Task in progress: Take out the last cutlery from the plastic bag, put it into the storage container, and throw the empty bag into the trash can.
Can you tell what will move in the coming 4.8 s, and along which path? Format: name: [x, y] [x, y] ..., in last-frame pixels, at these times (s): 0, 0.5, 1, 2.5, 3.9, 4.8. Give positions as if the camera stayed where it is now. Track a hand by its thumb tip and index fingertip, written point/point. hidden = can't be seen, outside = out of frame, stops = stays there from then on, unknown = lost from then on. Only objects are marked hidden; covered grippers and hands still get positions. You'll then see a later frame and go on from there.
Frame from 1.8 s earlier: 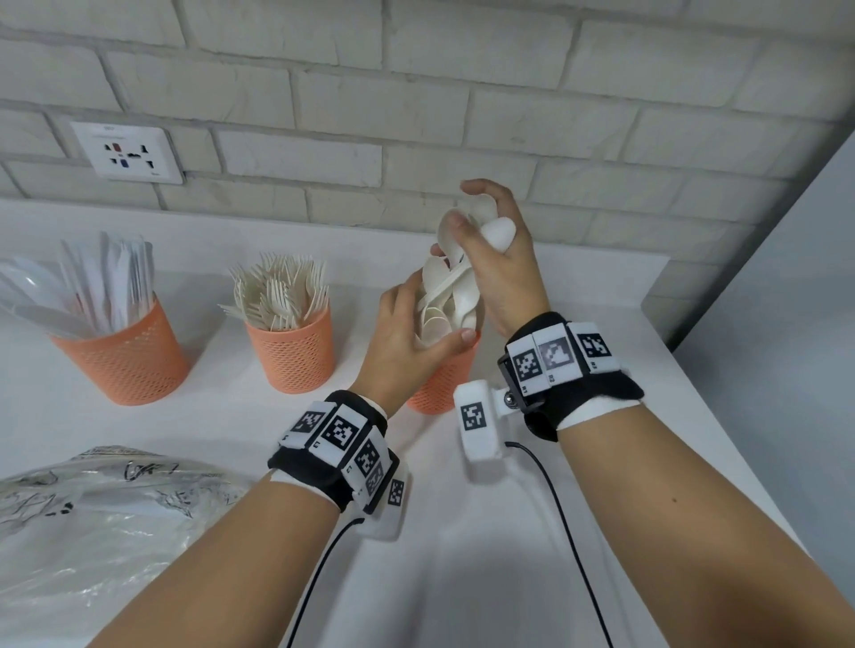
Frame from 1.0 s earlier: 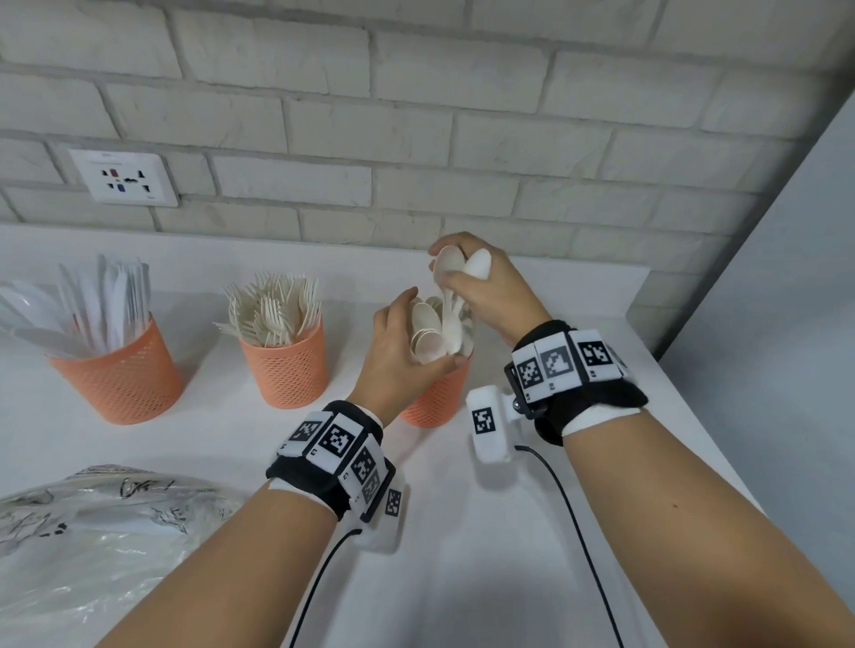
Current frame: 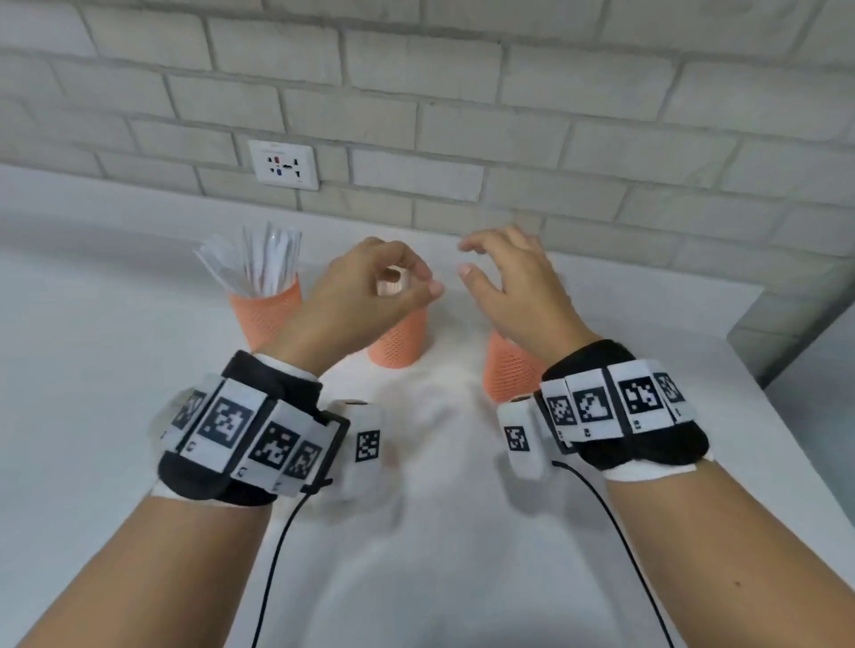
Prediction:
clear plastic bag: [253, 449] [250, 462] [314, 433] [397, 401] [320, 428] [320, 428]
bunch of white plastic cutlery: hidden hidden hidden [408, 426] [457, 381] [379, 344]
left hand: [438, 285]/[425, 278] [234, 436]/[231, 425] [269, 399]/[319, 367] [382, 413]/[405, 339] [385, 342]/[399, 328] [391, 367]/[404, 351]
right hand: [461, 267]/[454, 249] [290, 432]/[278, 447] [349, 434]/[345, 419] [397, 449]/[402, 420] [438, 338]/[428, 343] [420, 332]/[415, 329]

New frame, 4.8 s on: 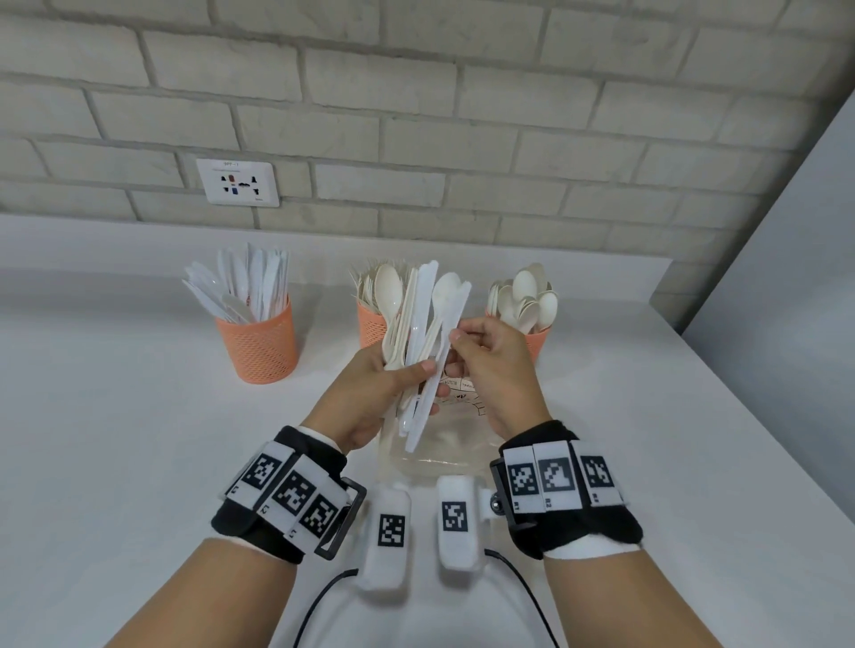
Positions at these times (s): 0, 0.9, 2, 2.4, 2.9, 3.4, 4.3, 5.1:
bunch of white plastic cutlery: [417, 345] [281, 316] [152, 286] [157, 284] [231, 297] [318, 290] [337, 281] [578, 210]
white plastic knives: [438, 363] [368, 317] [238, 278] [246, 289] stops
white plastic forks: hidden hidden hidden [226, 256] [347, 268] [374, 324] [424, 250] [389, 290]
left hand: [435, 363]/[442, 348] [344, 357]/[346, 329] [229, 314]/[228, 281] [257, 323]/[254, 301] [292, 284]/[302, 315] [368, 292]/[376, 309] [367, 302]/[372, 303] [532, 307]/[499, 254]
right hand: [450, 329]/[447, 327] [322, 291]/[312, 294] [238, 270]/[239, 252] [187, 208]/[196, 173] [358, 215]/[365, 206] [361, 328]/[355, 322] [438, 240]/[427, 205] [562, 208]/[608, 148]

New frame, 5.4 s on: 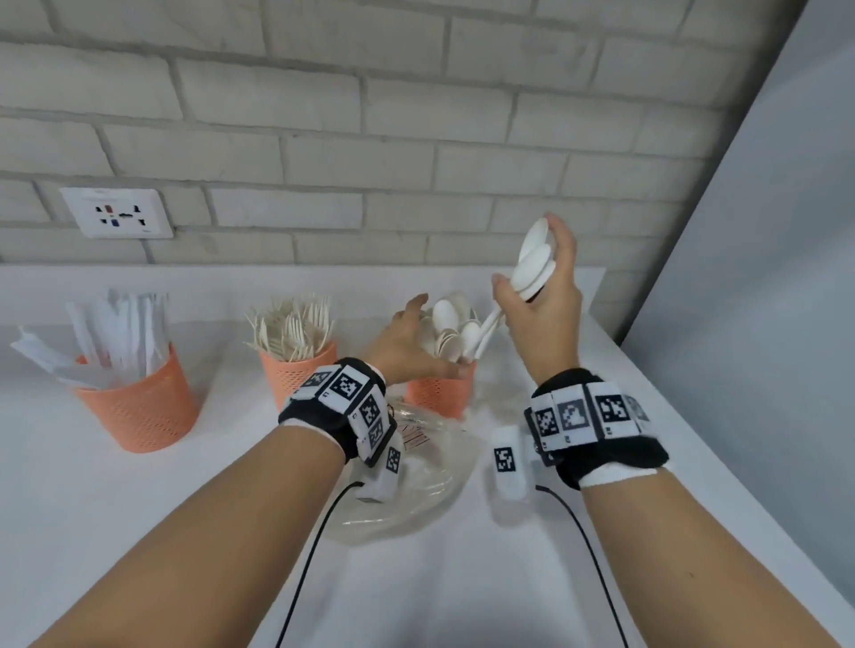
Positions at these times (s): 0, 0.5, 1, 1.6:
bunch of white plastic cutlery: [517, 287] [501, 292] [459, 342] [459, 342]
left hand: [471, 372]/[426, 295] [464, 375]/[427, 305] [468, 374]/[425, 302] [419, 299]/[404, 227]
right hand: [500, 276]/[545, 217] [470, 293]/[500, 249] [472, 281]/[456, 263] [425, 300]/[427, 270]

